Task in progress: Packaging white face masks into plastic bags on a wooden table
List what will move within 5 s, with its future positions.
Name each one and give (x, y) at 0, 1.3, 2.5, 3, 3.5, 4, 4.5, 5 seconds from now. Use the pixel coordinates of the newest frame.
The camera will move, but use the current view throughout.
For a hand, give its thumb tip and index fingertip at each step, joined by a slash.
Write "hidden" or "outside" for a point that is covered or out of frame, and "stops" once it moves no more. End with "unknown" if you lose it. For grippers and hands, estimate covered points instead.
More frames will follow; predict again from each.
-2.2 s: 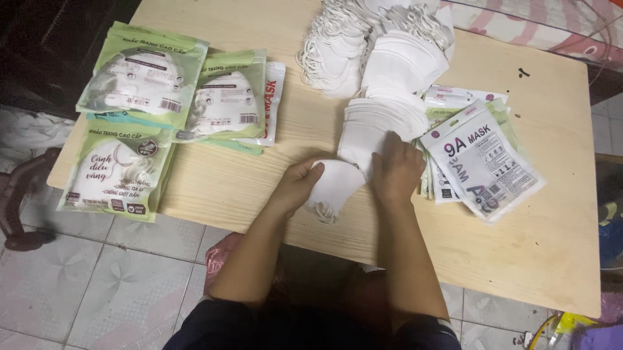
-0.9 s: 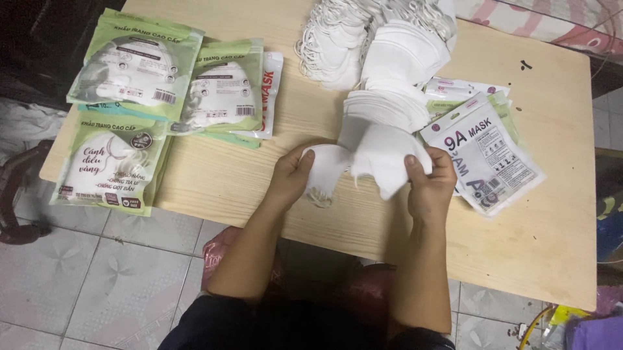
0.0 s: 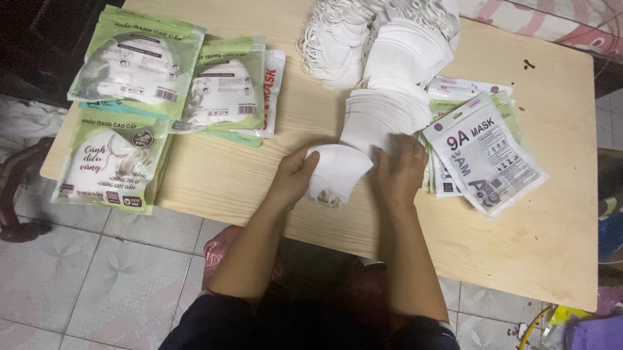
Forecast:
white face mask: (371, 135) (343, 172) hidden hidden hidden hidden hidden hidden
white face mask: hidden hidden (379, 141) (373, 143) (396, 154) (352, 173) (348, 171) (358, 175)
left hand: (315, 154)/(325, 147) (315, 150)/(326, 146) (309, 149)/(319, 143) (310, 149)/(320, 142) (308, 145)/(318, 136) (316, 147)/(331, 146) stops
right hand: (379, 147)/(395, 135) (373, 161)/(374, 161) (405, 147)/(413, 142) (384, 153)/(399, 143) (417, 156)/(434, 148) (370, 166)/(377, 157) (362, 165)/(369, 154) (373, 168)/(375, 158)

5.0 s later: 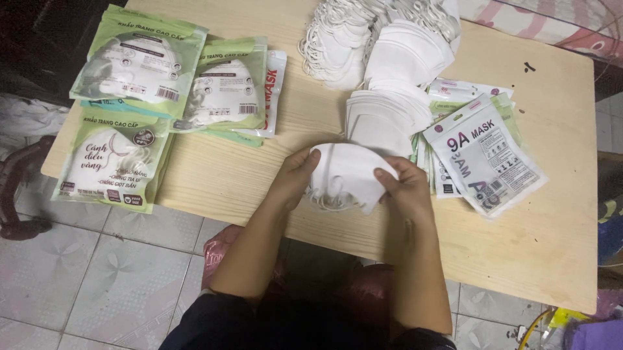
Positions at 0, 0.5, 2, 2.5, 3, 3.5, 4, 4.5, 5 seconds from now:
small stack of white face masks: (336, 176) (343, 176) (344, 173) (344, 176) (317, 147) stops
thick stack of folded white masks: (386, 119) (386, 119) (386, 119) (386, 119) (375, 123) (374, 126) (378, 127) (378, 128) (380, 84)
fanned stack of folded white masks: (408, 54) (408, 54) (408, 54) (408, 54) (408, 54) (408, 54) (408, 54) (408, 54) (394, 41)
white face mask: hidden (376, 138) (348, 171) hidden hidden hidden hidden hidden hidden
left hand: (316, 151)/(327, 149) (322, 157)/(329, 151) (316, 149)/(327, 144) (334, 171)/(334, 135) (298, 148)/(309, 136) (301, 151)/(312, 139) (303, 152)/(313, 140) (300, 151)/(311, 138) (299, 147)/(310, 136)
right hand: (374, 168)/(376, 159) (390, 153)/(403, 147) (374, 163)/(376, 161) (358, 163)/(367, 151) (368, 122)/(398, 88) (368, 134)/(403, 85) (371, 135)/(403, 95) (371, 134)/(397, 100) (379, 91)/(406, 41)

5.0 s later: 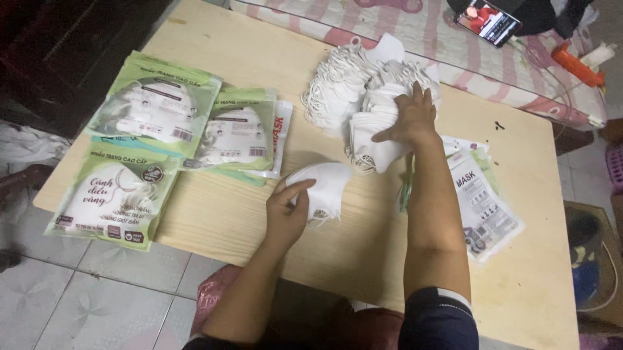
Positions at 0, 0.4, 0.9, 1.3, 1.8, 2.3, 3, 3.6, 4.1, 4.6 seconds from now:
small stack of white face masks: (322, 189) (323, 188) (310, 179) (311, 186) (329, 228) (332, 231) (333, 229) (330, 226) (328, 224) (333, 226)
thick stack of folded white masks: (378, 139) (370, 137) (369, 199) (363, 207) (374, 199) stops
fanned stack of folded white masks: (387, 102) (377, 104) (372, 163) (386, 153) stops
white face mask: hidden hidden hidden hidden (364, 193) (391, 206) hidden hidden hidden hidden
white face mask: hidden hidden hidden hidden hidden hidden (366, 195) (372, 197) (399, 212) (340, 223)
left hand: (303, 191)/(313, 181) (303, 190)/(314, 182) (288, 187)/(295, 177) (290, 188)/(299, 180) (309, 222)/(319, 213) (322, 210)/(328, 210) (320, 211)/(324, 211) (316, 208)/(320, 208) (310, 205)/(315, 203) (310, 202)/(321, 212)
right hand: (373, 143)/(396, 102) (367, 140)/(394, 85) (366, 204)/(370, 149) (365, 199)/(377, 168) (367, 197)/(380, 186) (419, 203)/(429, 206) (368, 202)/(384, 190) (387, 201)/(393, 202) (417, 203)/(427, 206) (350, 216)/(361, 215)

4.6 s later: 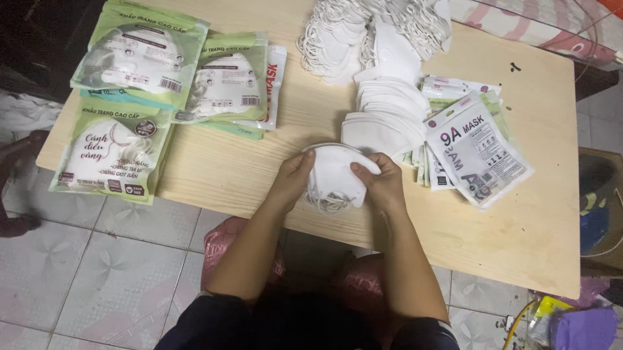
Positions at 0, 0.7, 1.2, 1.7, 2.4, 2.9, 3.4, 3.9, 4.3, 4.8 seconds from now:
white face mask: hidden (367, 141) (383, 143) (351, 171) hidden hidden hidden hidden hidden hidden
white face mask: hidden hidden hidden hidden (366, 137) (365, 139) (365, 140) (368, 143) (396, 153) (347, 162)
left hand: (311, 152)/(323, 161) (317, 158)/(323, 159) (318, 158)/(325, 158) (316, 152)/(325, 161) (317, 159)/(323, 162) (319, 157)/(325, 160) (319, 157)/(325, 160) (320, 160)/(325, 161) (324, 154)/(326, 150) (314, 146)/(328, 144)
right hand: (353, 165)/(364, 163) (375, 152)/(394, 134) (397, 152)/(410, 147) (357, 168)/(370, 161) (377, 151)/(393, 129) (390, 141)/(391, 140) (384, 150)/(394, 138) (387, 150)/(393, 142) (415, 154)/(433, 142) (364, 159)/(370, 148)

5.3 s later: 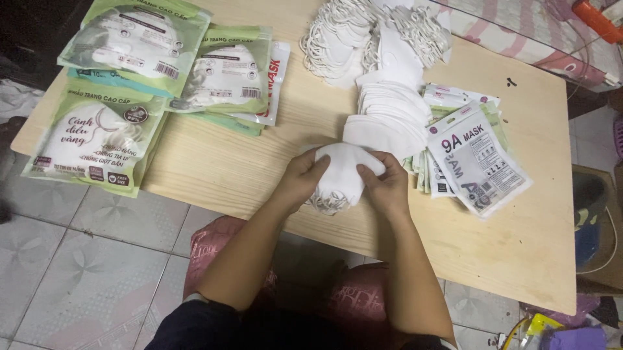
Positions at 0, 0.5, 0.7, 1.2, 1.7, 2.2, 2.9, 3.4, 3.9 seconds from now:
white face mask: hidden (370, 139) (374, 142) (350, 173) hidden hidden hidden hidden hidden
white face mask: hidden hidden hidden hidden hidden (367, 141) (406, 154) (348, 171) hidden
left hand: (327, 154)/(335, 150) (311, 146)/(317, 141) (316, 150)/(321, 145) (318, 150)/(326, 145) (320, 154)/(328, 147) (319, 154)/(327, 146) (318, 151)/(325, 142) (315, 149)/(326, 145) (320, 154)/(327, 143)
right hand: (358, 165)/(366, 154) (379, 158)/(394, 141) (390, 149)/(395, 147) (359, 174)/(367, 166) (380, 155)/(382, 153) (393, 148)/(396, 143) (449, 157)/(452, 156) (380, 160)/(380, 159) (382, 150)/(399, 134)

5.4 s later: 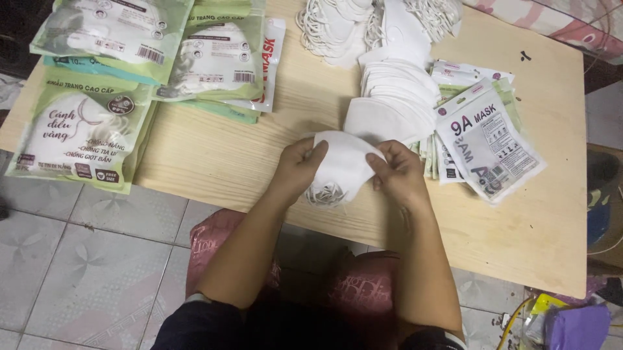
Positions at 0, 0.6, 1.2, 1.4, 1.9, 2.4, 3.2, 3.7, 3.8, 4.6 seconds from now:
white face mask: hidden (369, 124) (370, 125) (370, 124) (380, 146) (349, 157) hidden hidden hidden hidden
white face mask: hidden hidden hidden hidden hidden hidden (369, 124) (367, 125) (366, 125) (353, 164)
left hand: (325, 140)/(331, 141) (321, 141)/(326, 142) (321, 146)/(326, 143) (321, 145)/(326, 144) (311, 137)/(323, 132) stops
right hand: (371, 157)/(372, 154) (392, 138)/(405, 126) (382, 140)/(403, 122) (384, 137)/(398, 128) (399, 139)/(405, 133) (363, 149)/(370, 147) (396, 129)/(398, 123) (387, 137)/(402, 119) (388, 136)/(401, 126) (374, 146)/(380, 144)

